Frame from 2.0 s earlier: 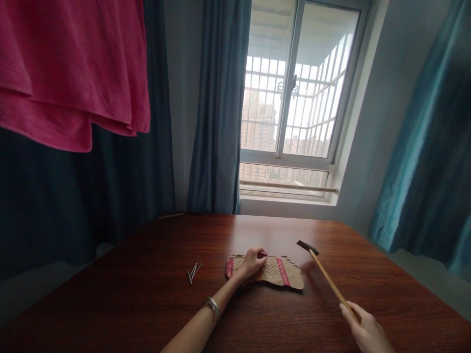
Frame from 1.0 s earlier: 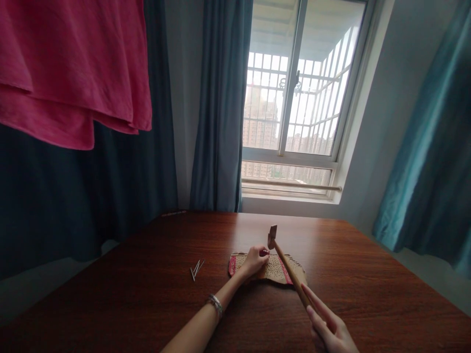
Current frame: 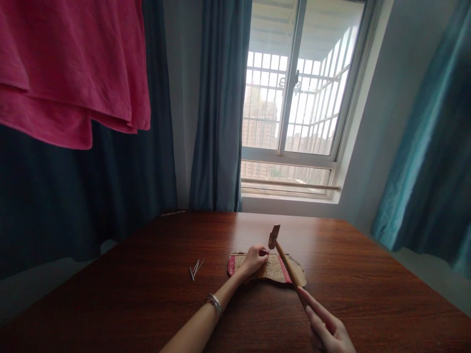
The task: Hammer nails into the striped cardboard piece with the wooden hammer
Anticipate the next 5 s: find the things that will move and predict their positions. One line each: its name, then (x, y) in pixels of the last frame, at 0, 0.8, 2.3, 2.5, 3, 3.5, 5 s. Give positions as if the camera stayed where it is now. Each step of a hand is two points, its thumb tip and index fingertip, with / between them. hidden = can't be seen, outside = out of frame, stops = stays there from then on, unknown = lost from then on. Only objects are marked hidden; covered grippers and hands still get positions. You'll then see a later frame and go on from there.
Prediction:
right hand: (309, 308)/(298, 290) (306, 308)/(297, 289) (299, 309)/(291, 290) (299, 309)/(292, 288) (297, 311)/(291, 292) (302, 310)/(294, 290) (300, 305)/(292, 287)

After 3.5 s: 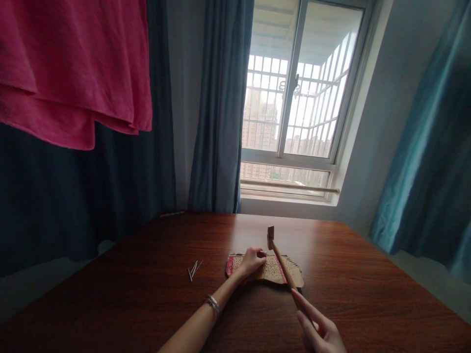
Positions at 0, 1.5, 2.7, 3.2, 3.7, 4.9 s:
wooden-handled hammer: (285, 270) (284, 268) (286, 271) (304, 273) (332, 280) (328, 285)
left hand: (265, 259)/(266, 258) (267, 258)/(266, 259) (267, 258)/(267, 259) (267, 259)/(267, 257) (253, 239)/(258, 240) (250, 237)/(259, 241)
right hand: (299, 311)/(292, 292) (297, 306)/(289, 288) (300, 309)/(291, 290) (315, 304)/(316, 289) (344, 307)/(345, 307) (342, 319)/(343, 316)

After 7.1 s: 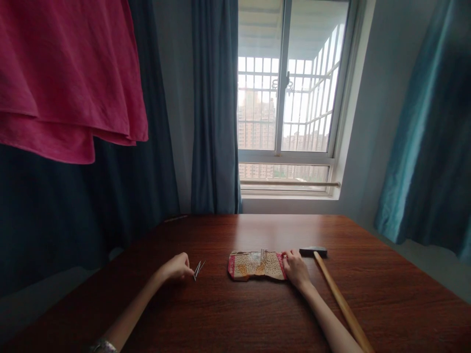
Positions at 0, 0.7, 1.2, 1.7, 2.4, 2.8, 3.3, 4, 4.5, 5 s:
metal nail: (194, 275) (193, 273) (189, 279) (221, 271) (270, 259) (270, 256) (276, 253) (271, 247) (268, 250) (268, 252)
right hand: (286, 258)/(283, 257) (287, 259)/(283, 258) (287, 259)/(284, 258) (288, 257)/(283, 256) (275, 258)/(270, 257) (274, 255)/(270, 254) (278, 252)/(275, 254) (271, 245)/(271, 246) (270, 248)/(267, 249) (269, 249)/(269, 251)

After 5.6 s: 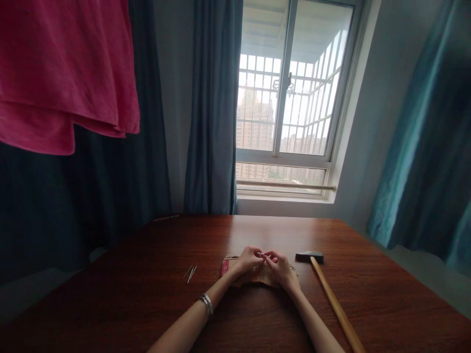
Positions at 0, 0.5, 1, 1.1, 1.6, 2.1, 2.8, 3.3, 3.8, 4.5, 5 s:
wooden-handled hammer: (330, 295) (330, 295) (330, 295) (330, 295) (330, 295) (327, 287) (288, 268) (283, 267) (283, 266) (286, 268) (284, 271)
right hand: (265, 255)/(265, 257) (266, 257)/(265, 257) (286, 250)/(284, 247) (303, 259)/(301, 253) (344, 322)/(349, 308) (342, 319)/(341, 317) (313, 308)/(302, 306) (304, 304)/(293, 297) (302, 304)/(291, 296) (304, 304)/(293, 296) (306, 306)/(294, 297)

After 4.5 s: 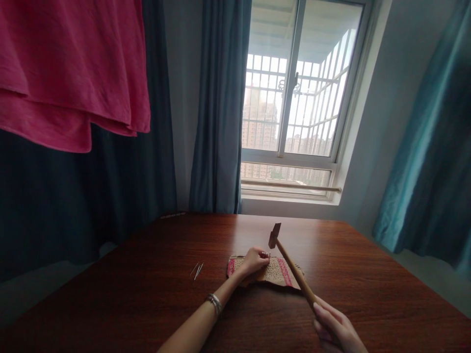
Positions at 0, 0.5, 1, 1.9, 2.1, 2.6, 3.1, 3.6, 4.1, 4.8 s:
wooden-handled hammer: (293, 268) (291, 271) (291, 271) (293, 263) (289, 269) (292, 266) (289, 271) (289, 272) (290, 269) (317, 275)
right hand: (312, 304)/(300, 296) (314, 306)/(301, 298) (314, 307)/(300, 297) (313, 301)/(300, 292) (311, 304)/(299, 296) (312, 305)/(299, 296) (310, 303)/(298, 294) (309, 309)/(297, 299) (309, 307)/(297, 295) (324, 311)/(328, 295)

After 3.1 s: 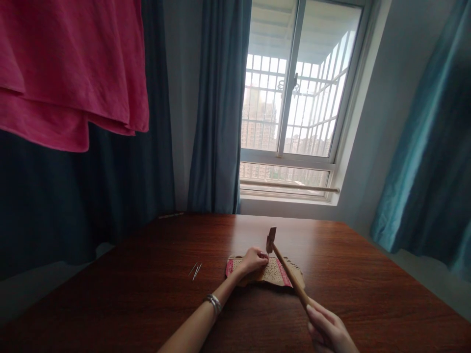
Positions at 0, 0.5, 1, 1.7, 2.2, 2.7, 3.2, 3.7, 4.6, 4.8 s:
wooden-handled hammer: (288, 271) (287, 272) (288, 269) (315, 275) (331, 285) (327, 288) (331, 295) stops
left hand: (270, 261)/(269, 264) (270, 261)/(269, 264) (269, 262)/(268, 265) (267, 261)/(268, 261) (267, 261)/(268, 261) (257, 242)/(261, 241) (250, 241)/(255, 245) (248, 241)/(254, 245) (242, 242)/(243, 247) (207, 257)/(209, 256)
right hand: (308, 303)/(296, 294) (307, 309)/(295, 298) (307, 307)/(295, 295) (322, 311)/(326, 295) (344, 317)/(347, 310) (344, 320)/(345, 318) (346, 319)/(349, 310) (283, 260)/(281, 261) (278, 263)/(276, 262) (279, 262)/(276, 262)

